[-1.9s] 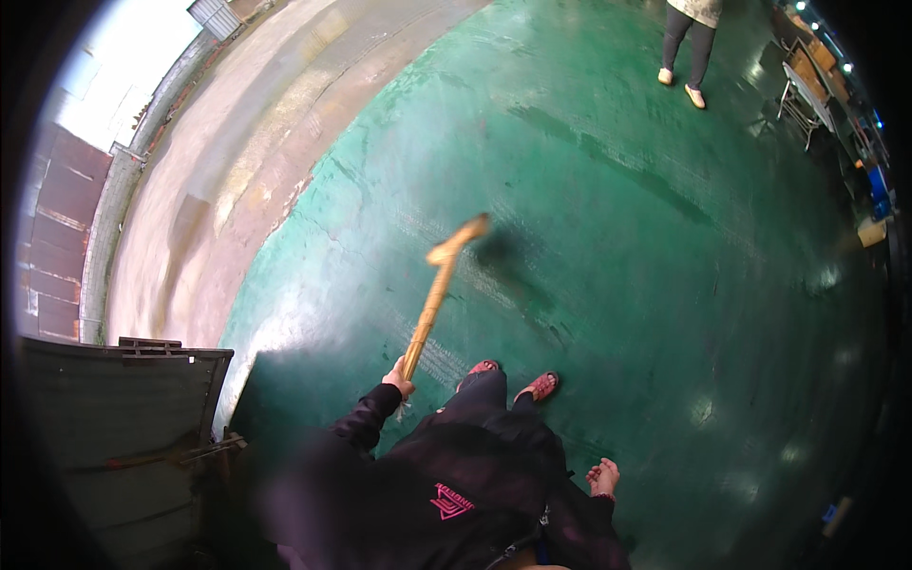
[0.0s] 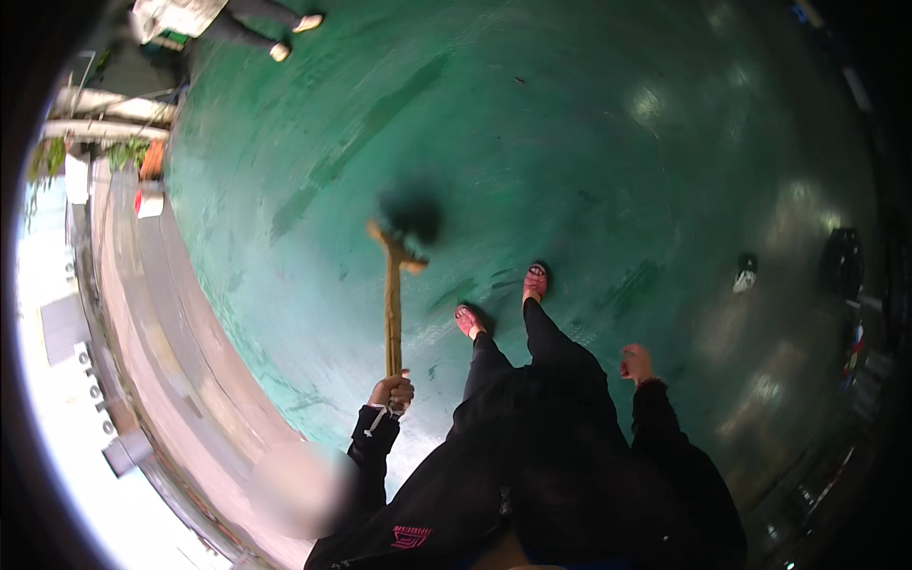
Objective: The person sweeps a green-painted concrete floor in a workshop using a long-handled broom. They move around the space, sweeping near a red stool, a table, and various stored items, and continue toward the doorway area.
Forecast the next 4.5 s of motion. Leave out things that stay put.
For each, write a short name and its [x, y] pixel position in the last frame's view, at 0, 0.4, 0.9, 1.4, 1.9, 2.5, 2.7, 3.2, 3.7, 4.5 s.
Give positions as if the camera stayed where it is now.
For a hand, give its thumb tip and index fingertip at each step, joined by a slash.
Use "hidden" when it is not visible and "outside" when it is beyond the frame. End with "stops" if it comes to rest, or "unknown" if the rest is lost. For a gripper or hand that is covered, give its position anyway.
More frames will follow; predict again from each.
straw broom with yellow handle: [393, 302] [544, 248] [530, 172] [366, 232] [569, 90] [379, 73] [370, 74] [592, 25] outside outside
left hand: [404, 378]/[399, 378] [515, 315]/[513, 323] [488, 271]/[496, 264] [390, 254]/[387, 259] [561, 144]/[557, 144] [400, 138]/[393, 136] [397, 112]/[394, 116] [579, 66]/[580, 69] [479, 30]/[472, 29] [542, 29]/[534, 30]
right hand: [625, 355]/[623, 352] [622, 374]/[620, 370] [649, 348]/[647, 345] [633, 316]/[631, 315] [620, 280]/[617, 274] [631, 255]/[629, 259] [631, 299]/[630, 300] [660, 237]/[657, 239] [682, 140]/[680, 141] [650, 74]/[649, 77]

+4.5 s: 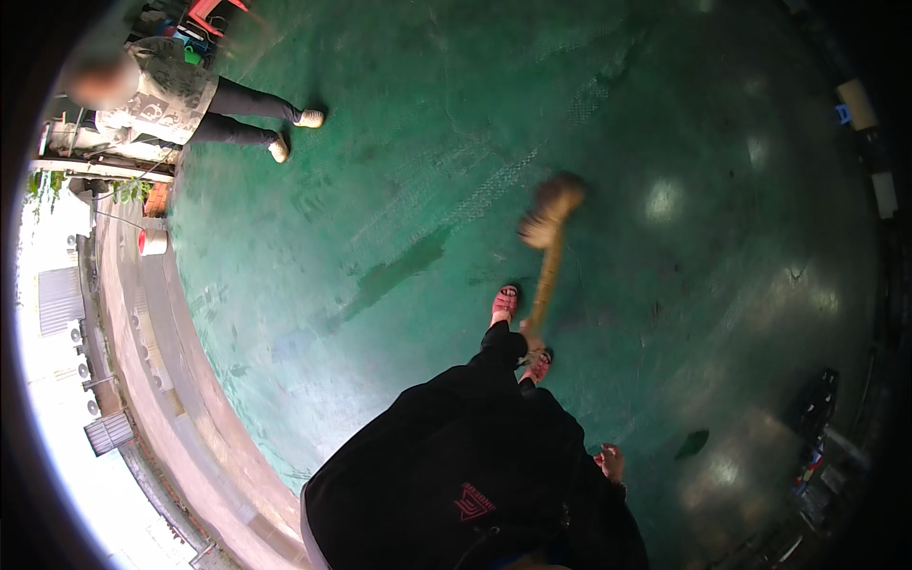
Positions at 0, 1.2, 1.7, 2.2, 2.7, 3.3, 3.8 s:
straw broom with yellow handle: [550, 262] [381, 161] [615, 149] [586, 88] [367, 89] outside [640, 44]
left hand: [538, 337]/[531, 325] [397, 193]/[400, 198] [604, 212]/[594, 204] [559, 148]/[551, 147] [387, 103]/[395, 103] [510, 32]/[505, 29] [624, 66]/[622, 67]
right hand: [604, 449]/[604, 445] [677, 365]/[677, 363] [683, 333]/[680, 332] [679, 256]/[676, 255] [665, 199]/[663, 202] [651, 285]/[649, 288] [614, 276]/[613, 280]

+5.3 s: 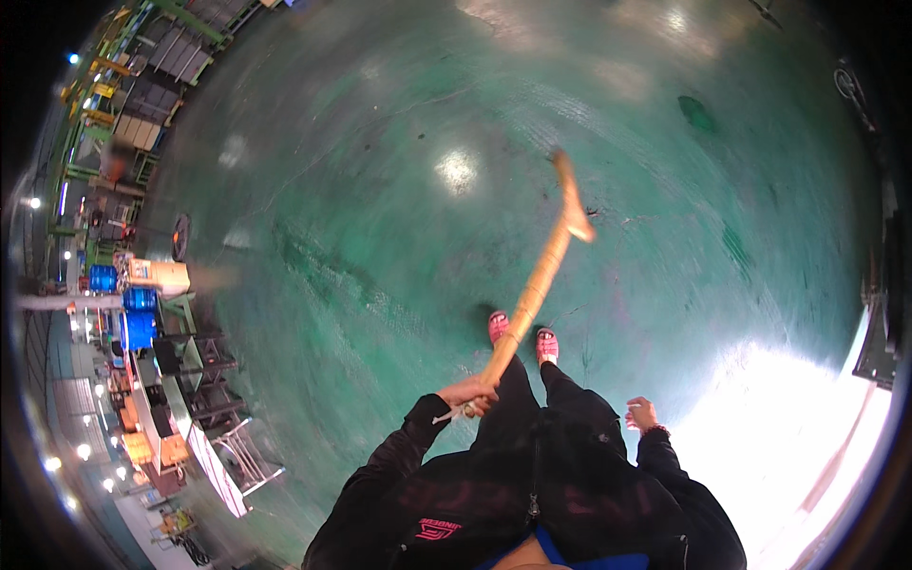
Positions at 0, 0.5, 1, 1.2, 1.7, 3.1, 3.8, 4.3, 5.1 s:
straw broom with yellow handle: [544, 274] [605, 341] [497, 170] [513, 186] [483, 266] [720, 338] [725, 219] [759, 409] [704, 192]
left hand: [496, 396]/[494, 386] [577, 360]/[568, 356] [479, 233]/[480, 219] [462, 266]/[469, 246] [427, 286]/[416, 286] [433, 300]/[437, 295] [533, 207]/[534, 195] [528, 260]/[524, 259] [539, 229]/[540, 227]
right hand: [633, 410]/[630, 403] [620, 446]/[620, 439] [588, 437]/[589, 431] [582, 431]/[581, 428] [619, 362]/[616, 357] [681, 349]/[678, 352] [690, 288]/[691, 293] [723, 396]/[722, 397] [679, 243]/[677, 250]

